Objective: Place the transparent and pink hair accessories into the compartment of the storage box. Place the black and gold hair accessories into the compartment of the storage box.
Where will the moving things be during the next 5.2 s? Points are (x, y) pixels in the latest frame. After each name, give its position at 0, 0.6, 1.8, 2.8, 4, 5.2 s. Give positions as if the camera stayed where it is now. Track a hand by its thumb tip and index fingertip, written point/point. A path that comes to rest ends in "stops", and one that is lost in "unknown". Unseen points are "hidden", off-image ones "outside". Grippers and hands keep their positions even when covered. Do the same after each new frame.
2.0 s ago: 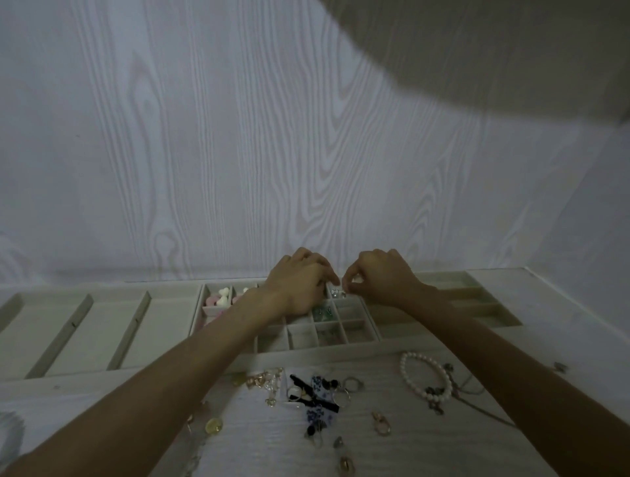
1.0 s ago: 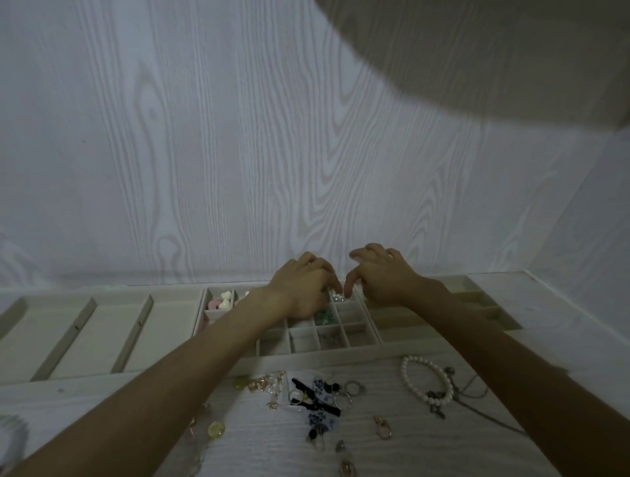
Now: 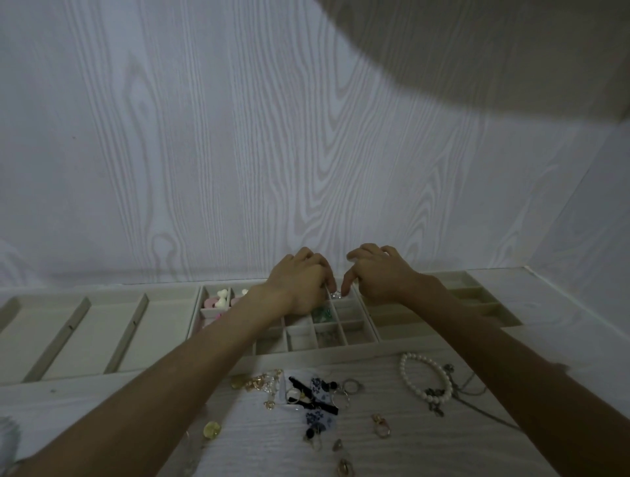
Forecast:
tiny transparent pink stud: hidden hidden (326, 457) (277, 441) (235, 289) (237, 319)
left hand: (328, 285)/(339, 285) (311, 291)/(326, 286) outside/(324, 460) outside/(271, 447) (211, 313)/(212, 296) (198, 368)/(203, 309)
right hand: (354, 281)/(333, 288) (367, 311)/(349, 316) outside/(318, 465) (313, 425)/(266, 447) (229, 287)/(232, 284) (228, 316)/(233, 311)

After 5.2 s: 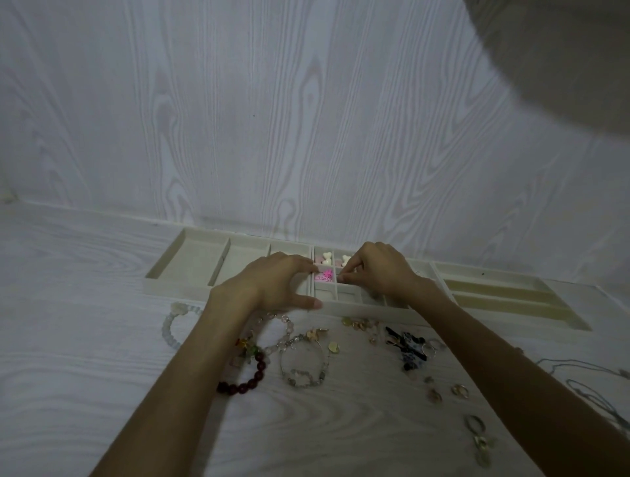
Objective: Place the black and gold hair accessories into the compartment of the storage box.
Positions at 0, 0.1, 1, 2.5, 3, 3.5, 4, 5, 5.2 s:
round black and gold accessory: (334, 347) (334, 347) (334, 347) (343, 309) (344, 300) (373, 247) (373, 269) (363, 282) (363, 282)
left hand: (324, 304)/(321, 263) (325, 304)/(322, 262) (315, 315)/(333, 308) (339, 312)/(345, 299) (342, 304)/(345, 303) (368, 256)/(366, 259) (325, 292)/(320, 264) stops
right hand: (337, 272)/(338, 270) (338, 273)/(339, 271) (368, 331)/(355, 309) (336, 311)/(327, 314) (351, 300)/(337, 304) (379, 243)/(376, 239) (373, 264)/(373, 264) (366, 266)/(365, 265) (358, 288)/(354, 286)

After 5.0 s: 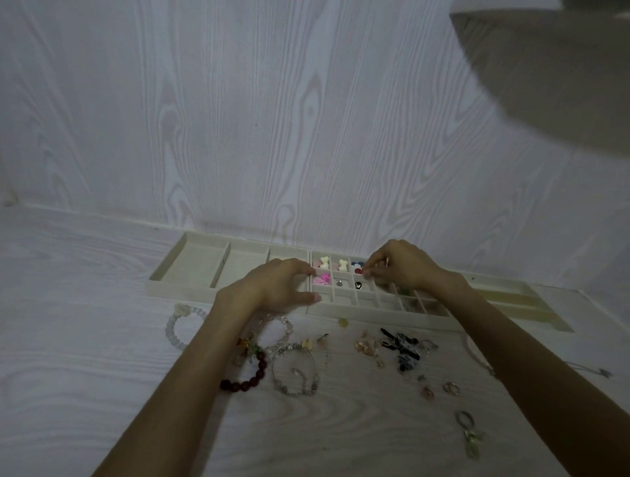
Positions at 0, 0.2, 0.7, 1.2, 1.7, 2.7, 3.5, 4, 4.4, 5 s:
round black and gold accessory: (343, 322) (343, 322) (340, 320) (369, 278) (372, 273) (367, 277) (366, 285) stops
left hand: (322, 296)/(317, 269) (322, 294)/(319, 269) (325, 287)/(336, 286) (373, 272)/(373, 263) (375, 270)/(374, 267) (332, 244)/(334, 240) (326, 245)/(335, 246) (362, 261)/(365, 272) (357, 266)/(359, 271) (355, 265)/(366, 281)
right hand: (362, 270)/(360, 269) (355, 290)/(350, 288) (338, 314)/(334, 314) (366, 275)/(374, 294) (381, 270)/(364, 284) (370, 266)/(369, 268) (377, 269)/(367, 268) (384, 265)/(369, 281) (373, 268)/(362, 284) (385, 260)/(383, 275)

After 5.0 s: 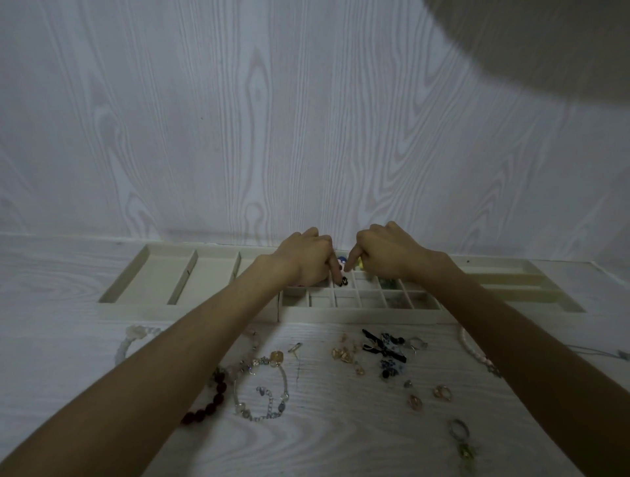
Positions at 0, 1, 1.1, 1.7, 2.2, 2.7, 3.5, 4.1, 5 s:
black square accessory with gold back: (296, 346) (296, 346) (296, 346) (296, 346) (296, 346) (296, 346) (296, 346) (297, 347) (343, 330)
left hand: (331, 261)/(345, 277) (340, 266)/(337, 270) (340, 266)/(333, 265) (334, 255)/(340, 266) (331, 258)/(336, 266) (342, 266)/(336, 266) (285, 258)/(307, 262) (278, 319)/(276, 342) (344, 326)/(346, 321)
right hand: (364, 253)/(361, 270) (365, 258)/(343, 275) (362, 259)/(343, 278) (348, 261)/(332, 269) (339, 265)/(340, 265) (353, 262)/(343, 270) (367, 286)/(343, 281) (294, 343)/(289, 334) (343, 330)/(343, 319)

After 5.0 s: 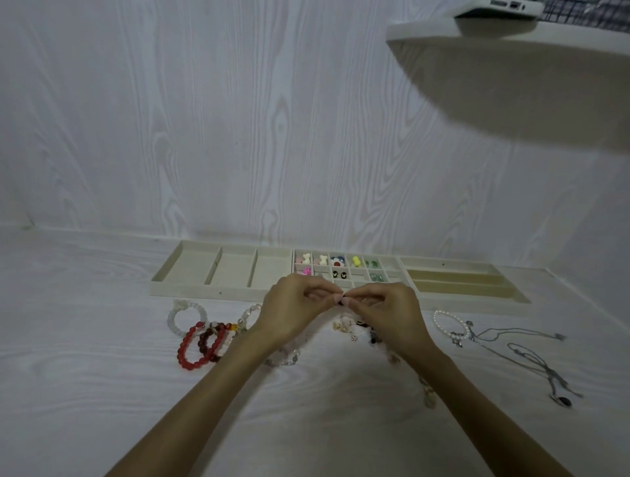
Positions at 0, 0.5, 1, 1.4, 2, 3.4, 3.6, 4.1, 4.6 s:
black square accessory with gold back: (342, 301) (357, 272) stops
black square accessory with gold back: (290, 325) (290, 325) (290, 325) (290, 325) (300, 322) (366, 264) (364, 270) (362, 276) (363, 276)
left hand: (343, 296)/(344, 294) (272, 296)/(287, 294) (279, 300)/(292, 302) (297, 319)/(297, 317) (297, 317)/(303, 319) (347, 255)/(353, 256) (342, 251)/(349, 253) (340, 253)/(354, 256) (344, 264)/(363, 267)
right hand: (342, 300)/(341, 293) (360, 264)/(358, 266) (354, 270)/(352, 272) (302, 306)/(298, 305) (302, 315)/(300, 316) (360, 265)/(363, 261) (361, 269)/(362, 266) (358, 270)/(358, 269) (379, 265)/(356, 276)

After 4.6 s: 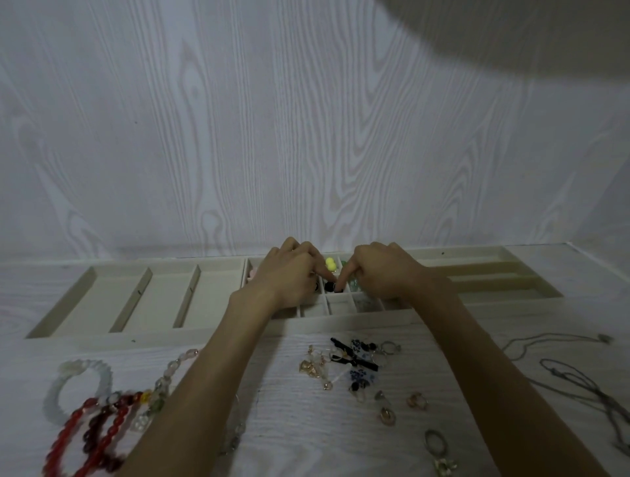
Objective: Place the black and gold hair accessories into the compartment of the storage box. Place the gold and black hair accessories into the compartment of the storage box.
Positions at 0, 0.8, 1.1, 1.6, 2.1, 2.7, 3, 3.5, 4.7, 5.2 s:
left hand: (313, 273)/(340, 273) (318, 267)/(336, 270) (319, 267)/(333, 274) (318, 267)/(334, 274) (318, 267)/(332, 273) (323, 271)/(331, 284) (316, 257)/(330, 274) (297, 286)/(320, 298) (376, 431)/(373, 416) (384, 421)/(389, 427)
right hand: (359, 270)/(331, 287) (357, 265)/(335, 280) (354, 267)/(333, 283) (336, 270)/(333, 274) (335, 269)/(331, 274) (345, 270)/(337, 279) (365, 252)/(345, 267) (396, 309)/(373, 312) (446, 406)/(433, 394) (408, 398)/(416, 395)

